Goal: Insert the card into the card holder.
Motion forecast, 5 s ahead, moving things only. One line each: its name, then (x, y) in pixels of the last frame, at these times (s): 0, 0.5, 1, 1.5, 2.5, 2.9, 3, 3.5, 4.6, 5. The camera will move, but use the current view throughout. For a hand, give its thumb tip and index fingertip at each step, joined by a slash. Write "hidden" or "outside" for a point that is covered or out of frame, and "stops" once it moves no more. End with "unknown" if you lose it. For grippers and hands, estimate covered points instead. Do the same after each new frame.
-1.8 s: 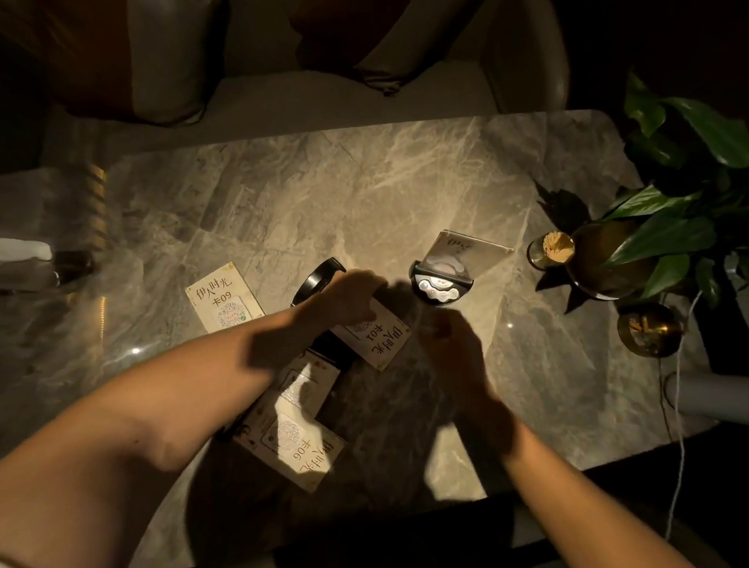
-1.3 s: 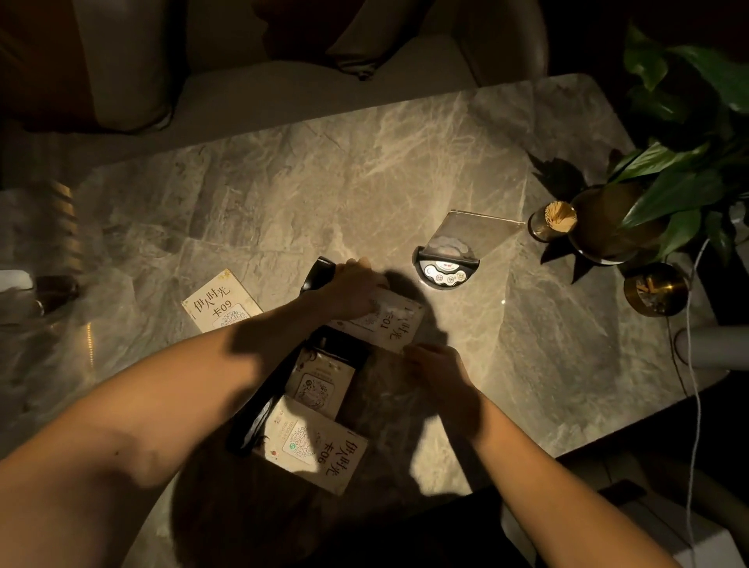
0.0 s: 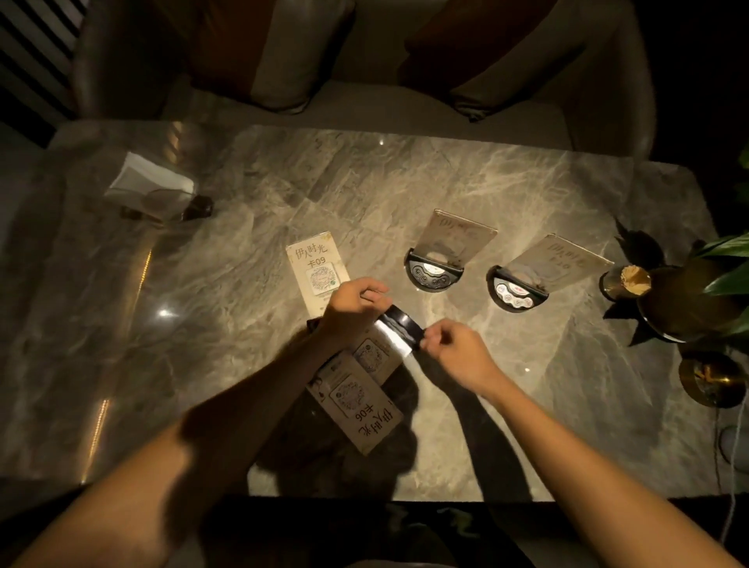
card holder 06 with black base: (351, 401) (339, 419) (344, 406) (453, 355) (516, 331) stops
card holder 02 with black base: (380, 348) (380, 348) (380, 348) (380, 348) (380, 348) (380, 352) (379, 352) (405, 336) (399, 304) (399, 305)
left hand: (382, 300)/(386, 296) (352, 391)/(359, 378) (357, 383)/(362, 372) (449, 346)/(457, 335) (461, 332)/(450, 322) (383, 350)/(362, 338) (376, 346)/(356, 337) (385, 350)/(379, 350) (397, 291)/(388, 289) (328, 287)/(310, 278)

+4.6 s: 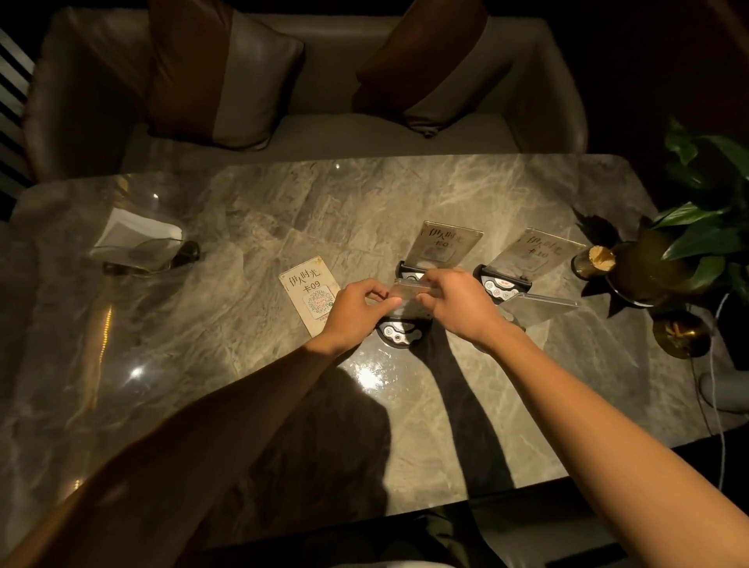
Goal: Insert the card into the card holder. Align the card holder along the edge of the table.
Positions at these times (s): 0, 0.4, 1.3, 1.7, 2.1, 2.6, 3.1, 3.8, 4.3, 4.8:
card holder 10 with black base: (522, 263) (522, 263) (522, 263) (522, 263) (522, 263) (522, 263) (522, 263) (532, 258) (621, 147) (640, 128)
card holder 09 with black base: (316, 299) (323, 305) (318, 301) (315, 320) (313, 341) stops
left hand: (402, 302)/(392, 301) (332, 309)/(312, 303) (317, 325)/(310, 316) (298, 343)/(292, 327) (305, 345)/(300, 335) (369, 286)/(364, 254) (562, 295)/(554, 267) (539, 241)/(528, 227) (628, 121)/(625, 121) (631, 118)/(632, 116)
right hand: (420, 297)/(424, 289) (379, 313)/(377, 301) (328, 329)/(325, 303) (336, 310)/(337, 303) (336, 331)/(336, 331) (388, 297)/(370, 285) (578, 242)/(573, 219) (579, 238)/(570, 239) (682, 110)/(674, 109) (684, 99)/(675, 101)

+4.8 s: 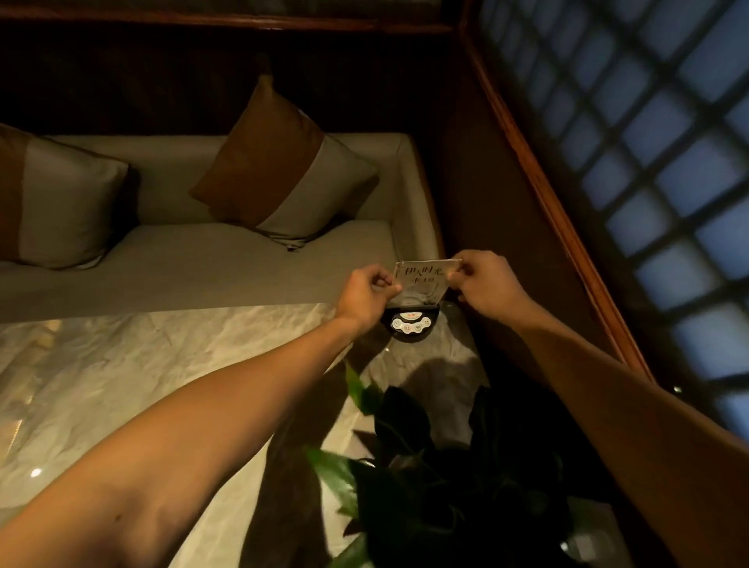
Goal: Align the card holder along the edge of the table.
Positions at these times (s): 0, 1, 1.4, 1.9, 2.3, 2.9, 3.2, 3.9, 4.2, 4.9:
card holder 01 with black base: (60, 515) (60, 515) (60, 515) (60, 515) (60, 515) (60, 515) (60, 515) (60, 515) (60, 515) (144, 410)
card holder 06 with black base: outside outside outside outside (217, 475) (345, 313) (350, 309) (338, 316) stops
left hand: (397, 288)/(393, 288) (304, 377)/(307, 354) outside/(173, 527) outside (170, 438)/(168, 428) (329, 294)/(321, 285) (333, 289)/(326, 281) (119, 341)/(125, 328) outside/(23, 425) (97, 375)/(96, 380)
right hand: (453, 271)/(446, 271) (383, 304)/(394, 268) outside/(177, 521) outside (236, 442)/(228, 445) (368, 283)/(366, 289) (376, 283)/(372, 280) (220, 309)/(240, 278) outside/(56, 418) (148, 369)/(140, 371)

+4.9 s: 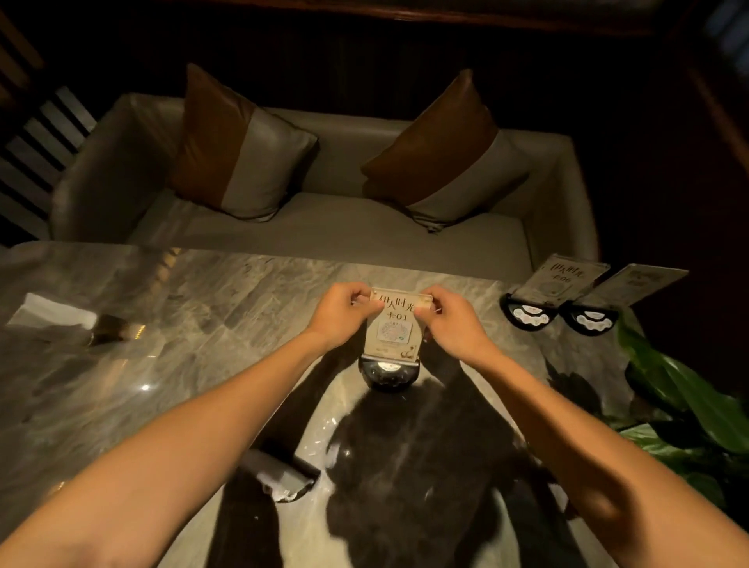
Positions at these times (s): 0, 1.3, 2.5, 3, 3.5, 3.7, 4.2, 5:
card holder 01 with black base: (393, 337) (470, 277) stops
card holder 02 with black base: (279, 474) (279, 474) (338, 383) (385, 291) (390, 280) stops
card holder 09 with black base: (177, 489) (177, 489) (177, 489) (177, 489) (177, 489) (177, 489) (177, 489) (169, 458)
left hand: (386, 301)/(383, 305) (359, 316)/(356, 298) (315, 349)/(316, 351) (371, 267)/(370, 263) (368, 267)/(365, 255) (334, 273)/(331, 265) (134, 382)/(138, 356) (134, 436)/(136, 422)
right hand: (424, 303)/(420, 303) (386, 329)/(404, 285) (351, 353)/(348, 354) (403, 267)/(399, 262) (412, 269)/(418, 244) (393, 271)/(408, 237) (162, 461)/(197, 359) (186, 423)/(179, 417)

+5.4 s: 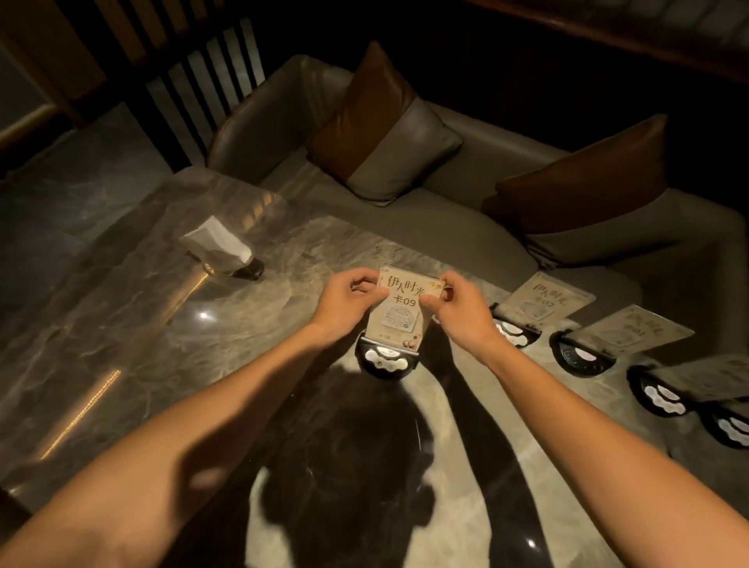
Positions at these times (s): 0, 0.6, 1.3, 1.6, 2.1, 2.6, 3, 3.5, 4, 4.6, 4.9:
card holder 10 with black base: (733, 419) (733, 419) (733, 419) (733, 419) (733, 419) outside outside outside outside outside outside
card holder 06 with black base: (687, 383) (687, 383) (687, 383) (687, 383) (687, 383) (699, 386) (731, 390) outside outside outside outside
card holder 09 with black base: (398, 321) (446, 289) stops
left hand: (388, 290)/(390, 281) (439, 267)/(441, 261) (501, 242)/(500, 232) (673, 295)/(670, 273) outside outside outside outside outside stops
right hand: (426, 292)/(430, 289) (482, 266)/(483, 268) (572, 288)/(582, 260) (714, 334)/(739, 296) outside outside outside outside outside outside outside

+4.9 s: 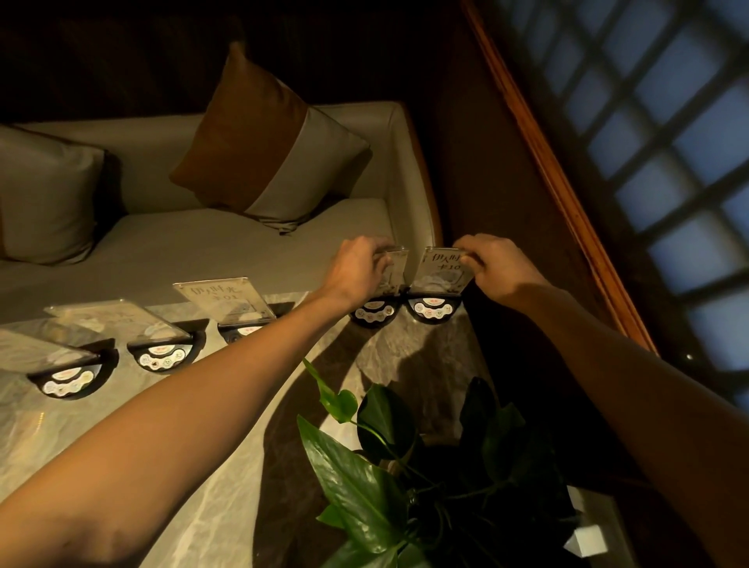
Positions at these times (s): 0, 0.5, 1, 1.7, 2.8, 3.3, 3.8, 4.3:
card holder 01 with black base: (231, 307) (231, 307) (231, 307) (231, 307) (237, 314) (292, 296) (306, 295) (299, 300)
card holder 06 with black base: (378, 287) (378, 288) (376, 286) (375, 287) (348, 294) stops
left hand: (387, 257)/(395, 243) (385, 268)/(395, 241) (366, 261)/(379, 250) (369, 264)/(375, 240) (192, 288)/(206, 278) (255, 269)/(266, 264) (272, 264)/(282, 259) (194, 274)/(202, 244)
right hand: (465, 257)/(453, 251) (459, 267)/(442, 252) (462, 271)/(443, 251) (458, 276)/(443, 256) (246, 282)/(240, 288) (306, 263)/(299, 263) (321, 263)/(312, 261) (266, 262)/(269, 228)

